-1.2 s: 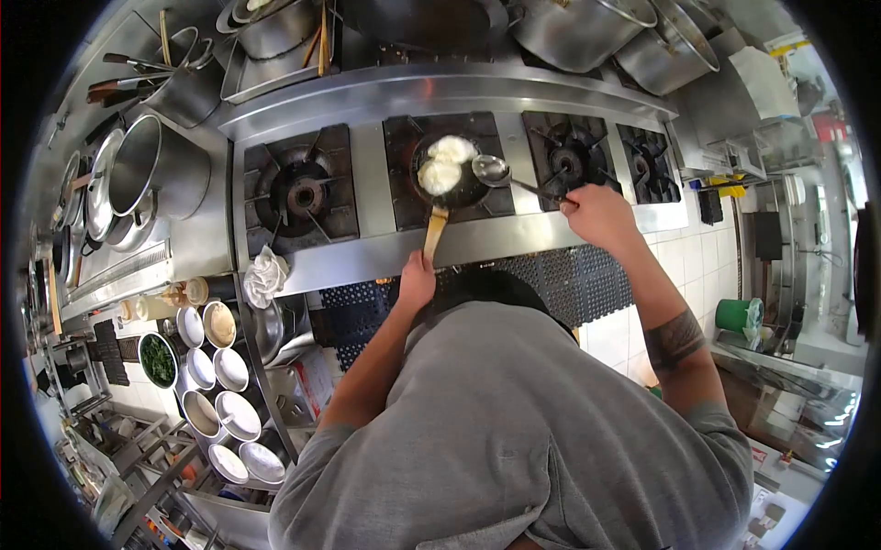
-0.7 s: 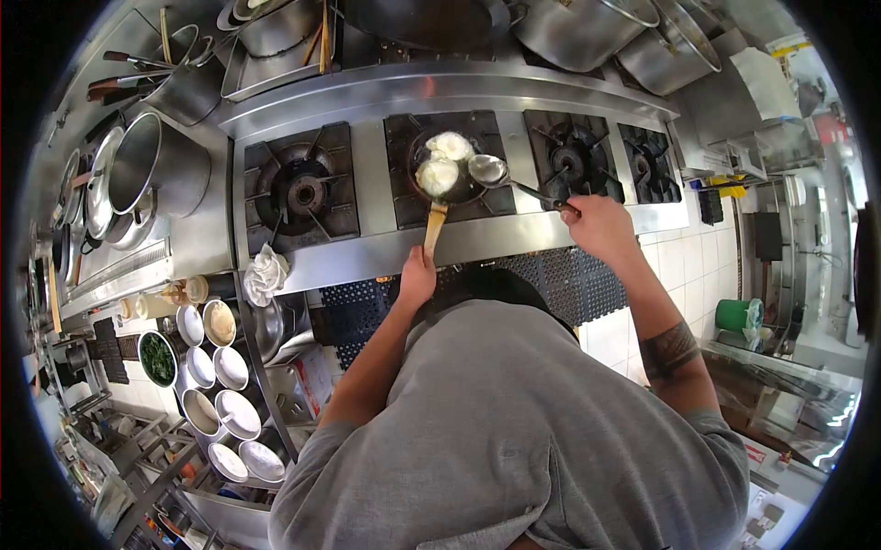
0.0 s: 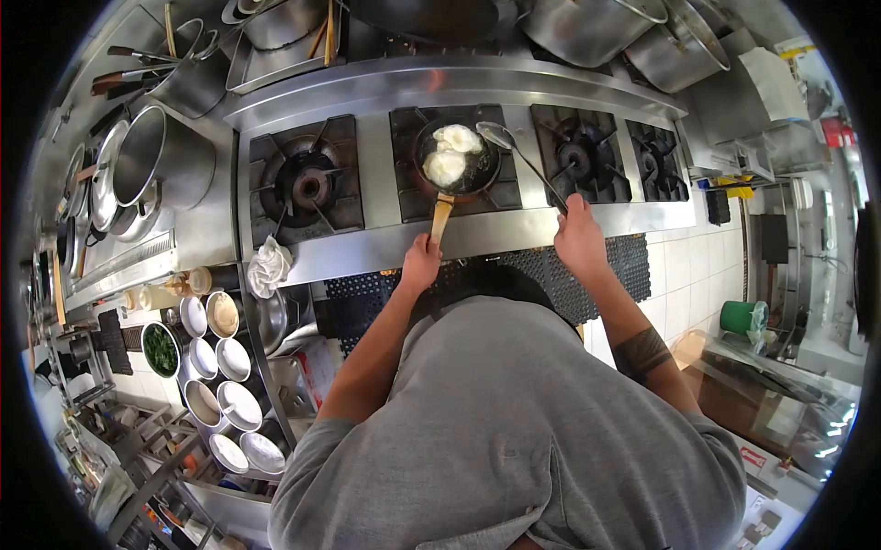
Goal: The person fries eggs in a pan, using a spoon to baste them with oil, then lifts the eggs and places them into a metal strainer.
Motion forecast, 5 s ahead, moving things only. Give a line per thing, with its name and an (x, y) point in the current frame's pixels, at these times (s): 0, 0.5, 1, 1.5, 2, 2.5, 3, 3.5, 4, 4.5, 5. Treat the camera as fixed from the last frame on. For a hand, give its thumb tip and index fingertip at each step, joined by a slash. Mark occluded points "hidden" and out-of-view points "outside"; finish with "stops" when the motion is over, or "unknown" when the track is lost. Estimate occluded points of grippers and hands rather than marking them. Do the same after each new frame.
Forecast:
long metal spoon with dark handle: (527, 164) (520, 169) (511, 169) (510, 181) (513, 182) (505, 178) (502, 170) (499, 185) (490, 186) (476, 196) (473, 196)
left hand: (435, 234)/(434, 242) (435, 244)/(433, 253) (426, 260)/(429, 270) (433, 261)/(425, 255) (436, 260)/(429, 256) (432, 259)/(427, 257) (433, 281)/(432, 273) (441, 260)/(443, 259) stops
right hand: (564, 217)/(571, 205) (567, 195)/(573, 193) (564, 183)/(568, 181) (564, 208)/(571, 202) (564, 206)/(571, 201) (554, 200)/(562, 196) (553, 180)/(560, 178) (546, 208)/(549, 208) (526, 218)/(530, 218) (514, 228)/(515, 232) (509, 228)/(508, 229)

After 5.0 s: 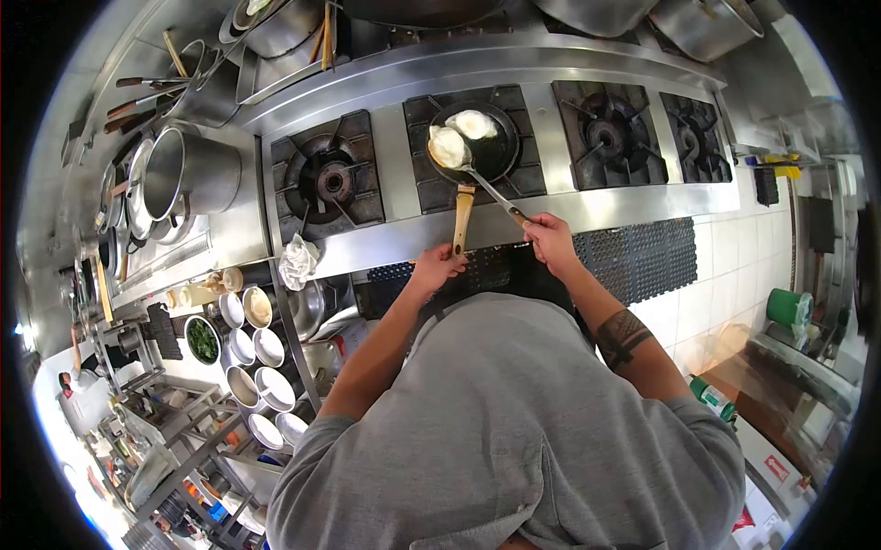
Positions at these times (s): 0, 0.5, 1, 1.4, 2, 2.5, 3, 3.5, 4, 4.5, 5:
frying pan with wooden handle: (472, 144) (473, 145) (474, 146) (473, 146) (474, 146) (473, 146) (473, 146) (473, 146) (472, 146) (457, 150) (444, 148)
long metal spoon with dark handle: (487, 187) (497, 188) (500, 191) (501, 192) (500, 192) (500, 192) (499, 192) (498, 192) (497, 191) (455, 109) outside
fried egg: (447, 147) (451, 156) (455, 164) (453, 164) (450, 163) (451, 162) (451, 161) (453, 158) (457, 152) (414, 65) outside
left hand: (463, 253)/(465, 253) (461, 253)/(462, 254) (462, 255)/(463, 253) (461, 255)/(462, 254) (461, 255)/(462, 254) (461, 255)/(462, 254) (461, 255)/(462, 255) (461, 255)/(462, 254) (462, 255)/(463, 255) (458, 259)/(459, 255) (396, 349)/(402, 349)
right hand: (526, 219)/(526, 220) (539, 220)/(542, 214) (546, 232)/(550, 222) (545, 235)/(549, 224) (542, 235)/(546, 223) (541, 236)/(545, 225) (540, 236)/(544, 225) (538, 236)/(542, 226) (532, 237)/(537, 231) (509, 154)/(507, 157) outside

